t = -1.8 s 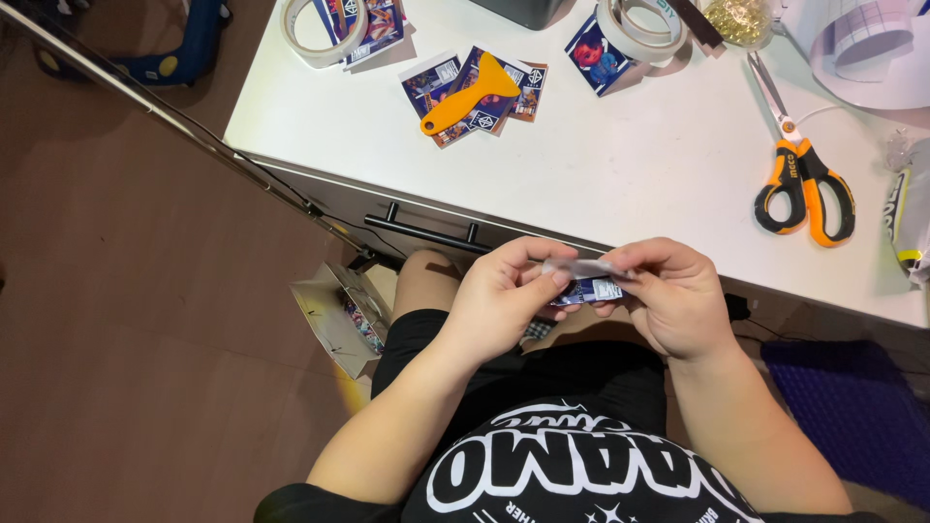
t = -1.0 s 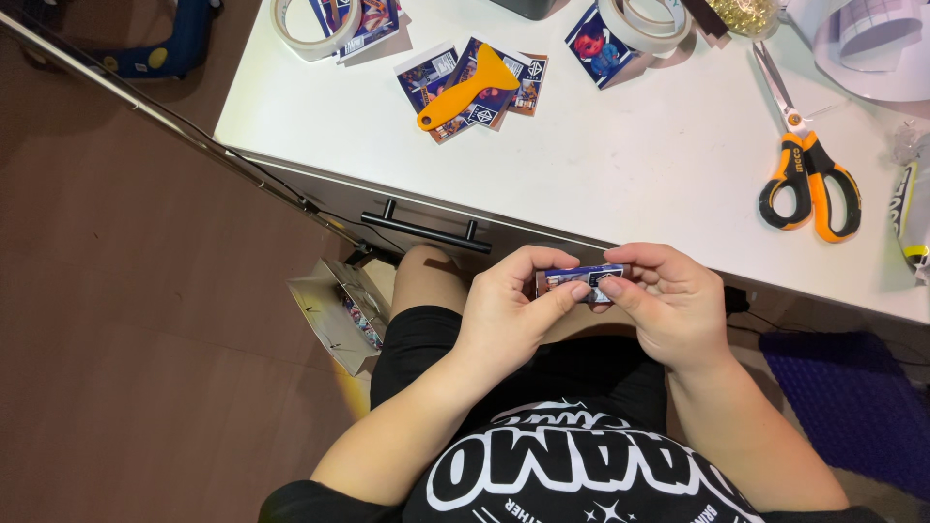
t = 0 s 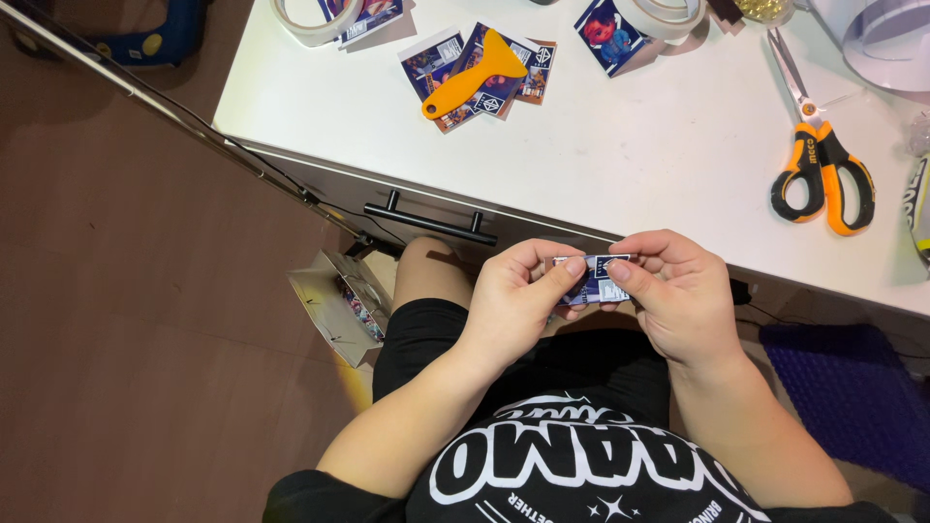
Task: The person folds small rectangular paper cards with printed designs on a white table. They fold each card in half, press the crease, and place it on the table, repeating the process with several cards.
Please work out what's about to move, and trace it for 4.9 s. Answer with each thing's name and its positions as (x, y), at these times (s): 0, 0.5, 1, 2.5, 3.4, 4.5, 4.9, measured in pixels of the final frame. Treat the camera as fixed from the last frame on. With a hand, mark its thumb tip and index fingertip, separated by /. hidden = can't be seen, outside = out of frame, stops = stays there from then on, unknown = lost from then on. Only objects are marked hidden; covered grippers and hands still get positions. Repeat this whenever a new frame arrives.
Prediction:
purple printed card with a group of characters: (593, 280) (593, 279) (596, 278) (612, 293) (614, 301) (590, 282) (587, 194)
left hand: (581, 260)/(580, 256) (579, 261)/(579, 255) (575, 252)/(586, 253) (599, 277)/(600, 277) (593, 267)/(598, 286) (580, 249)/(578, 261) (590, 158)/(580, 124)
right hand: (613, 262)/(615, 246) (608, 264)/(603, 270) (613, 259)/(610, 269) (627, 275)/(619, 263) (614, 282)/(614, 280) (614, 275)/(607, 281) (613, 200)/(610, 195)

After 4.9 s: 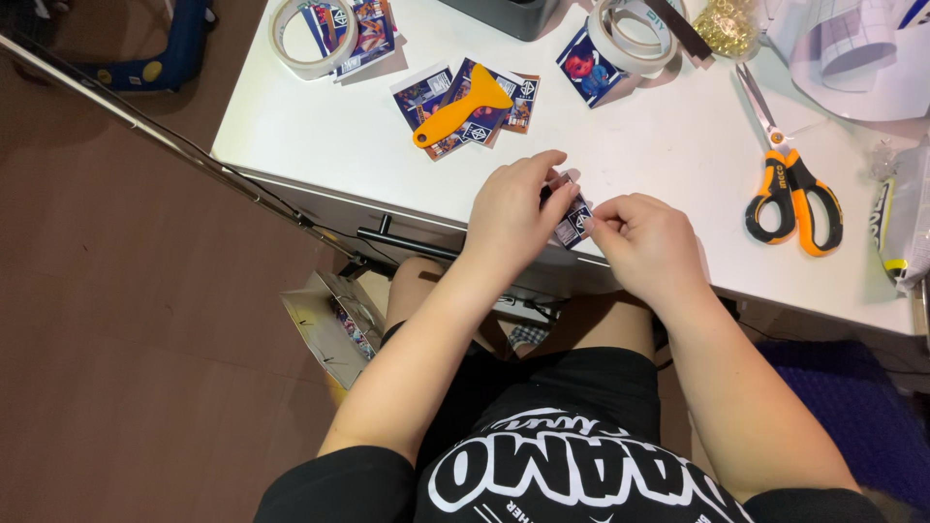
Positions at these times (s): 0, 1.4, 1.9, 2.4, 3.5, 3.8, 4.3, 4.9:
purple printed card with a group of characters: (571, 219) (554, 214) (555, 212) (556, 211) (556, 214) (556, 214) (587, 235) (583, 279)
left hand: (573, 186)/(563, 154) (546, 246)/(561, 228) (549, 244)/(574, 226) (551, 245)/(573, 226) (554, 245)/(569, 225) (560, 246)/(570, 228) (577, 234)/(578, 220) (578, 240)/(580, 250)
right hand: (596, 225)/(593, 220) (590, 226)/(583, 216) (595, 218)/(587, 209) (591, 214)/(577, 206) (571, 199)/(576, 197) (603, 230)/(601, 228) (596, 242)/(599, 222) (591, 249)/(585, 249)

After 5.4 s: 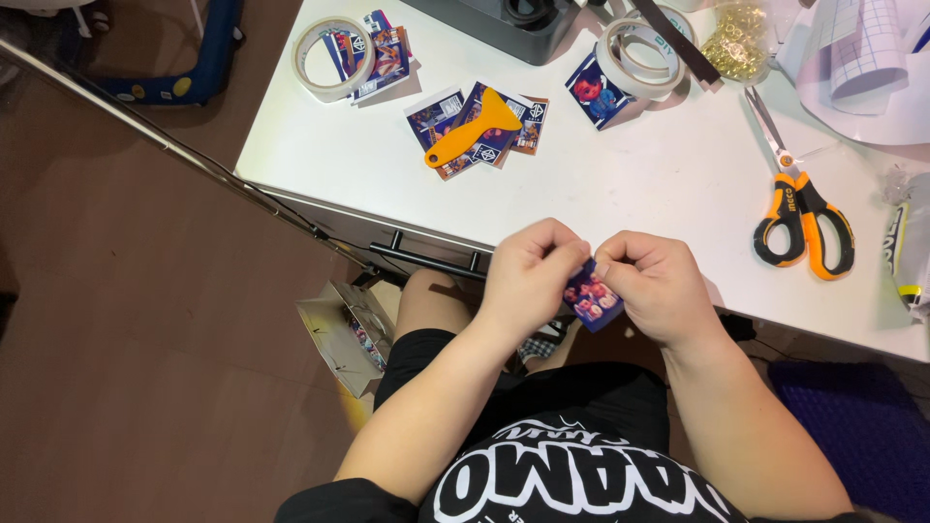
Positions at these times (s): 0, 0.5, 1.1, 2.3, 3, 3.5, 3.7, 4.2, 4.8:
purple printed card with a group of characters: (591, 296) (573, 276) (637, 147) (630, 137) (640, 127) (638, 113) (624, 103) (635, 77) (596, 132)
blue printed card with a red character: (596, 92) (596, 92) (596, 92) (596, 92) (607, 64) (582, 88) (569, 101) (561, 87) (584, 106)
left hand: (583, 245)/(586, 254) (562, 229)/(567, 235) (521, 219)/(520, 198) (508, 141)/(485, 106) (664, 163)/(613, 46) (626, 98)/(562, 47) (534, 64)/(548, 46) (537, 71)/(542, 46) (562, 73)/(555, 42)
right hand: (600, 266)/(599, 276) (601, 276)/(598, 283) (651, 170)/(664, 145) (650, 141)/(650, 132) (660, 81)/(660, 62) (649, 108)/(671, 123) (626, 135)/(652, 131) (644, 103)/(659, 113) (573, 165)/(584, 144)

